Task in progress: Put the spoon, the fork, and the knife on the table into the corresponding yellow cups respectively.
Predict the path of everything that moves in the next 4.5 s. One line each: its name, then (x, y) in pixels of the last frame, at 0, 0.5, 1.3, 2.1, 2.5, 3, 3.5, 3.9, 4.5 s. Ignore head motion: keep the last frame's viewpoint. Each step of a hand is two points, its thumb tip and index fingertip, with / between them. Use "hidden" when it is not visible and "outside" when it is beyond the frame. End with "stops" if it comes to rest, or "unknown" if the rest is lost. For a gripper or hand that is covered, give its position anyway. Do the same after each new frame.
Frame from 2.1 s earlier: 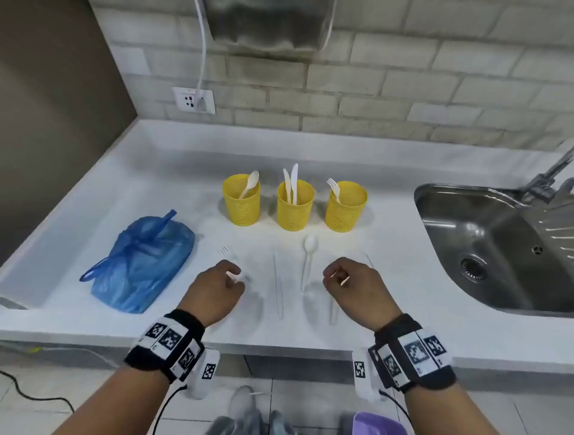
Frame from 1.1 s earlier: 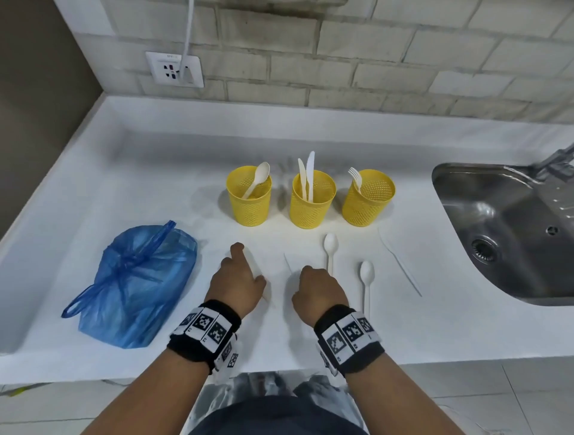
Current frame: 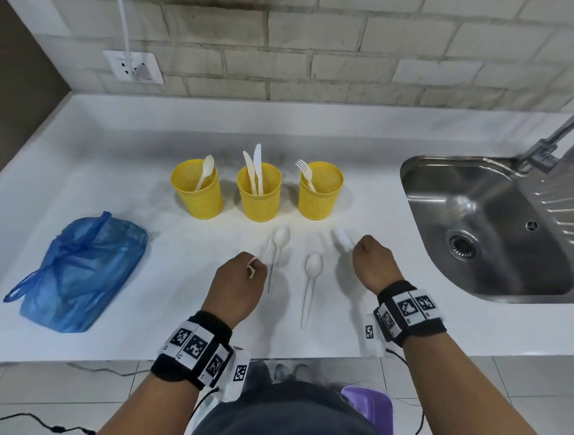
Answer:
white plastic fork: (257, 260) (276, 258) (305, 256) (278, 242) (269, 236) (276, 224) (241, 213) (204, 193) (160, 118)
white plastic knife: (344, 240) (340, 238) (347, 241) (349, 240) (341, 236) (328, 223) (296, 205) (246, 185) (269, 178)
white plastic knife: hidden hidden (355, 237) (352, 240) (344, 235) (332, 221) (298, 203) (245, 183) (269, 177)
white plastic spoon: (277, 250) (277, 250) (280, 242) (282, 244) (282, 244) (300, 237) (279, 220) (233, 202) (184, 130)
white plastic spoon: (310, 282) (310, 282) (310, 282) (332, 245) (324, 247) (314, 243) (281, 218) (227, 198) (178, 125)
left hand: (259, 263)/(258, 273) (295, 272)/(280, 264) (316, 291)/(300, 275) (282, 255)/(272, 252) (278, 264)/(266, 255) (298, 260)/(272, 250) (262, 250)/(240, 237) (233, 225)/(209, 219) (186, 152)/(155, 143)
right hand: (361, 249)/(360, 256) (350, 251)/(358, 245) (356, 255)/(361, 262) (333, 251)/(338, 268) (323, 252)/(331, 264) (318, 243)/(324, 254) (279, 218)/(285, 227) (232, 207)/(237, 211) (271, 177)/(262, 187)

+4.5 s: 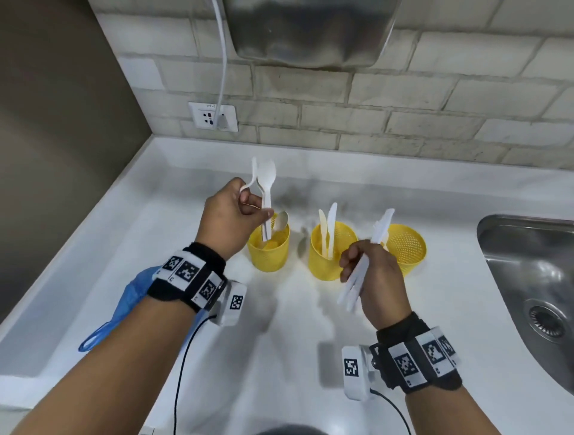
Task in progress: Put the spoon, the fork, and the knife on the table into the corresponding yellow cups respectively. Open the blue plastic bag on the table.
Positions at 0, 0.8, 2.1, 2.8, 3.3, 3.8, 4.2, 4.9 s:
white plastic fork: (250, 181) (268, 213) (278, 224) (324, 244) (418, 229) (386, 235) (392, 233) (392, 233)
white plastic knife: (367, 258) (354, 209) (335, 229) stops
white plastic knife: (370, 260) (355, 210) (337, 229) stops
white plastic spoon: (266, 188) (264, 221) (273, 231) (278, 233) stops
white plastic spoon: (269, 190) (266, 224) (275, 234) (281, 235) stops
blue plastic bag: (135, 300) (135, 300) (135, 300) (135, 300) (135, 300) (135, 300) (135, 300) (183, 323)
left hand: (268, 213)/(243, 206) (289, 249)/(262, 213) (303, 259)/(265, 218) (316, 260)/(317, 270) (279, 268)/(284, 261) (234, 279)/(229, 259) (143, 341)/(103, 313) (192, 368)/(152, 320)
right hand: (359, 248)/(351, 261) (342, 204)/(344, 221) (343, 273)/(338, 261) (320, 248)/(319, 255) (430, 223)/(428, 231) (376, 244)/(385, 222) (213, 321)/(218, 282) (194, 342)/(199, 292)

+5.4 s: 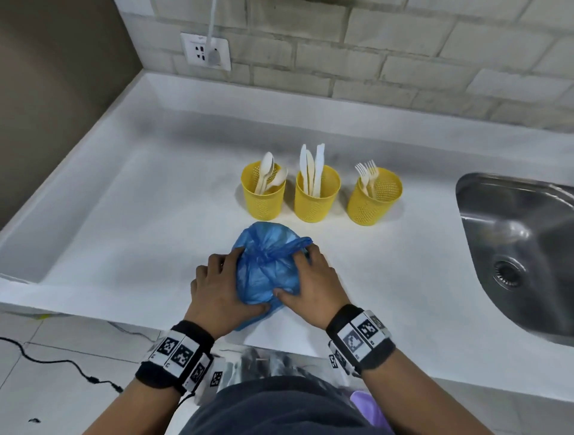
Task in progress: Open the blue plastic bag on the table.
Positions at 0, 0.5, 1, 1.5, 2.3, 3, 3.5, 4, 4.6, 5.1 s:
blue plastic bag: (267, 267) (334, 285) (353, 295) (356, 297) (360, 301) (384, 317) (391, 326) (372, 301) (379, 294) (367, 298)
left hand: (272, 309)/(239, 254) (340, 327)/(299, 263) (316, 276)/(312, 246) (334, 274)/(332, 266) (327, 261)/(327, 244) (348, 220)/(348, 231) (344, 248)/(331, 240) (333, 207)/(336, 226) (316, 227)/(326, 228) (318, 255)/(303, 245)
right hand: (275, 290)/(288, 250) (351, 288)/(347, 245) (371, 286)/(364, 258) (352, 275)/(348, 268) (375, 289)/(369, 270) (390, 307)/(373, 294) (450, 300)/(430, 312) (400, 277)/(414, 287) (415, 263)/(419, 262) (417, 278)/(418, 266)

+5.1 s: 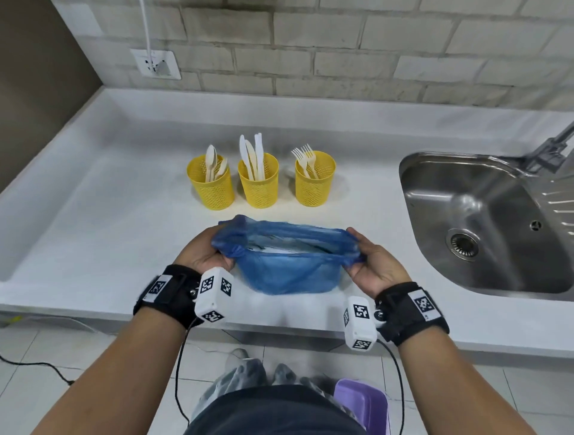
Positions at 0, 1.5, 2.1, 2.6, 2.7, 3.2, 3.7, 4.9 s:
left hand: (245, 226)/(240, 223) (246, 248)/(233, 270) (229, 236)/(241, 240) (231, 227)/(246, 232) (237, 220)/(234, 230) (246, 221)/(249, 229) (251, 265)/(247, 267) (248, 217)/(247, 233)
right hand: (347, 243)/(345, 231) (330, 263)/(342, 275) (347, 251)/(343, 250) (343, 235)/(345, 245) (335, 235)/(334, 245) (333, 225)/(342, 238) (329, 268)/(335, 249) (333, 236)/(337, 254)

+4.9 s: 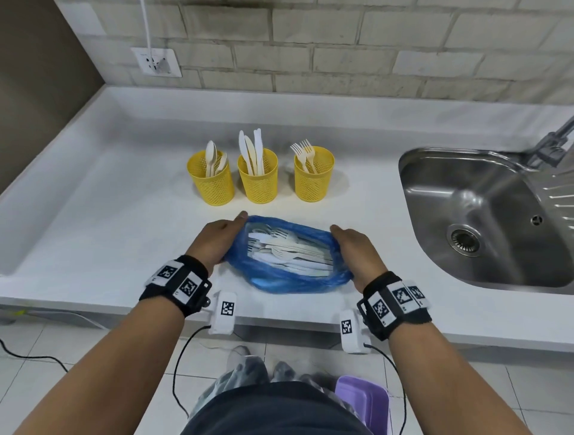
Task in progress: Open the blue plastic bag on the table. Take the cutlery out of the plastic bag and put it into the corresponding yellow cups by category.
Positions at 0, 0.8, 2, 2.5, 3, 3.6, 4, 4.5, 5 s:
blue plastic bag: (287, 256) (287, 257) (277, 256) (266, 249) (257, 246) (250, 240) stops
bunch of white plastic cutlery: (289, 251) (289, 251) (289, 251) (289, 251) (289, 251) (289, 251) (232, 211) (232, 206) (230, 203)
left hand: (247, 211)/(246, 227) (256, 262)/(237, 263) (237, 217)/(241, 233) (248, 190)/(237, 200) (240, 196)/(232, 188) (242, 254)/(224, 255) (257, 254)/(239, 239) (253, 250)/(238, 222) (251, 243)/(226, 205)
right hand: (331, 230)/(336, 247) (327, 265)/(344, 260) (313, 230)/(311, 239) (306, 231)/(294, 231) (296, 249)/(300, 242) (271, 252)/(284, 267) (271, 249)/(278, 254) (262, 246)/(274, 254) (263, 245)/(273, 251)

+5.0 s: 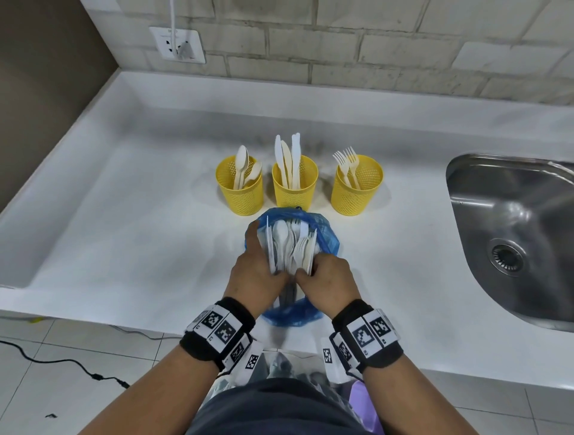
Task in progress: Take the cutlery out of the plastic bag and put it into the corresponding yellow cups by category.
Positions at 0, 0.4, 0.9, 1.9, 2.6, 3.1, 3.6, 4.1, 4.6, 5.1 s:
bunch of white plastic cutlery: (290, 254) (288, 256) (286, 258) (300, 241) (300, 242) (290, 230) (301, 221) (298, 221) stops
left hand: (288, 267)/(259, 222) (286, 270)/(248, 215) (279, 273)/(242, 221) (300, 270)/(304, 243) (315, 263)/(306, 232) (304, 227)/(305, 223) (328, 237)/(321, 227) (326, 237)/(329, 218) (331, 244)/(338, 228) (340, 254)/(339, 241)
right hand: (299, 268)/(313, 277) (295, 268)/(311, 275) (304, 268)/(314, 278) (298, 250)/(308, 264) (307, 253)/(302, 249) (299, 274)/(299, 241) (292, 259)/(283, 247) (291, 271)/(286, 226) (298, 275)/(296, 233) (313, 289)/(305, 254)

